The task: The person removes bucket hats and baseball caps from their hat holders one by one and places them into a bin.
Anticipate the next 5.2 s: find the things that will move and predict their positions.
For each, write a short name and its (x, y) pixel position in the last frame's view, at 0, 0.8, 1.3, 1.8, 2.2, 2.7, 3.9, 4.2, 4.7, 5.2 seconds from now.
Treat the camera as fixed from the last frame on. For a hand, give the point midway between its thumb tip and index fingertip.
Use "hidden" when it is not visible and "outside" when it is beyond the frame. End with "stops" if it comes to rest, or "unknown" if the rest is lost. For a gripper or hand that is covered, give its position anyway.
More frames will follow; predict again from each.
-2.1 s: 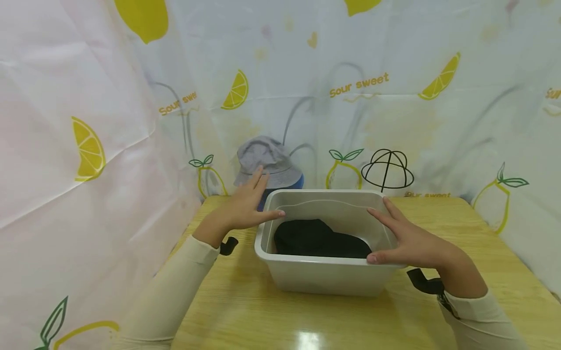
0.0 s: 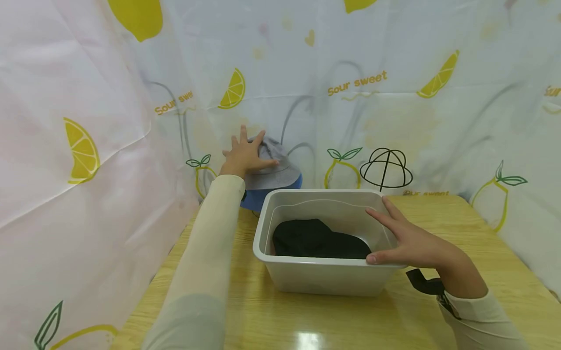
gray bucket hat: (273, 163) (273, 167) (274, 167) (275, 161) (276, 153) (271, 142) (270, 153) (283, 159) (298, 170) (310, 189)
left hand: (266, 146) (265, 154) (263, 155) (264, 146) (266, 136) (258, 124) (253, 131) (264, 137) (278, 148) (291, 163)

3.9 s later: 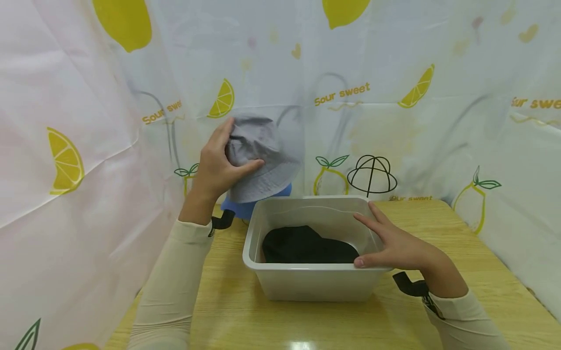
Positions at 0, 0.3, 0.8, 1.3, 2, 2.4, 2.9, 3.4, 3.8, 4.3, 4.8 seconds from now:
gray bucket hat: (260, 159) (273, 165) (287, 176) (299, 193) (303, 213) (305, 222) (308, 221) (312, 221) (314, 229) (314, 233) (316, 237)
left hand: (243, 139) (254, 145) (267, 155) (281, 169) (292, 186) (297, 192) (300, 194) (302, 202) (307, 214) (307, 226) (312, 235)

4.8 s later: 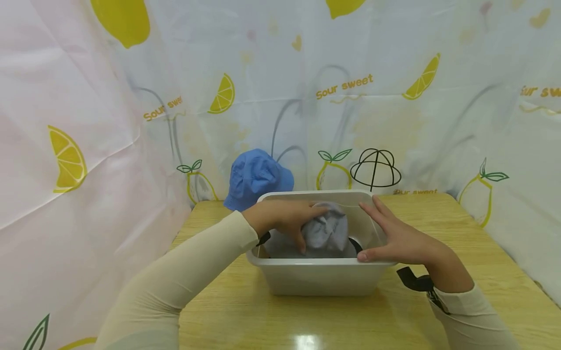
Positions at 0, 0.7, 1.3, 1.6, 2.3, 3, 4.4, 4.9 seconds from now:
left hand: (315, 230) (317, 239) (314, 243) (315, 242) (312, 213) (292, 190) (257, 164) (257, 164)

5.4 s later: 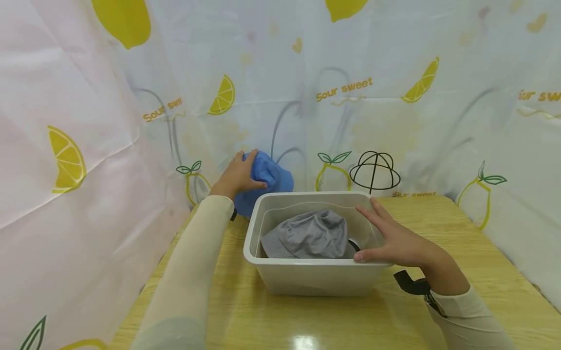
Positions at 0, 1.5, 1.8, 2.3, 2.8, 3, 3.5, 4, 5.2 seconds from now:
left hand: (257, 167) (254, 165) (253, 162) (254, 157) (263, 157) (263, 154) (267, 164) stops

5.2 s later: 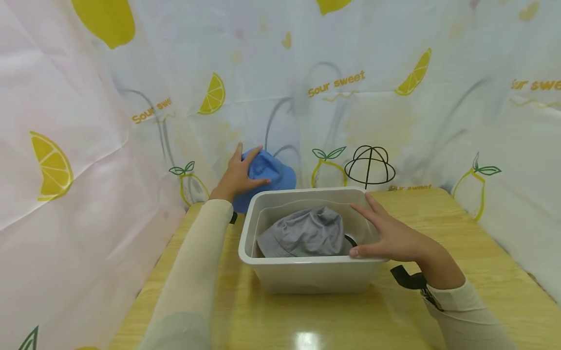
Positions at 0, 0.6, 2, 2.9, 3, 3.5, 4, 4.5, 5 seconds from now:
blue bucket hat: (267, 175) (268, 175) (258, 164) (259, 160) (261, 160) (258, 150) (256, 147) (258, 141) (261, 138)
left hand: (261, 164) (254, 160) (239, 144) (241, 138) (245, 137) (239, 120) (241, 112) (243, 105) (248, 98)

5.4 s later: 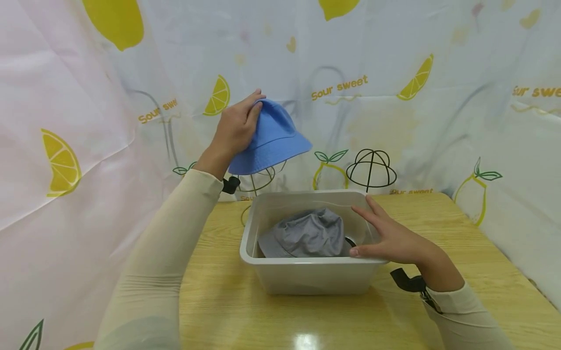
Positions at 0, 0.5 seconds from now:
blue bucket hat: (271, 139) (283, 143)
left hand: (259, 97) (271, 99)

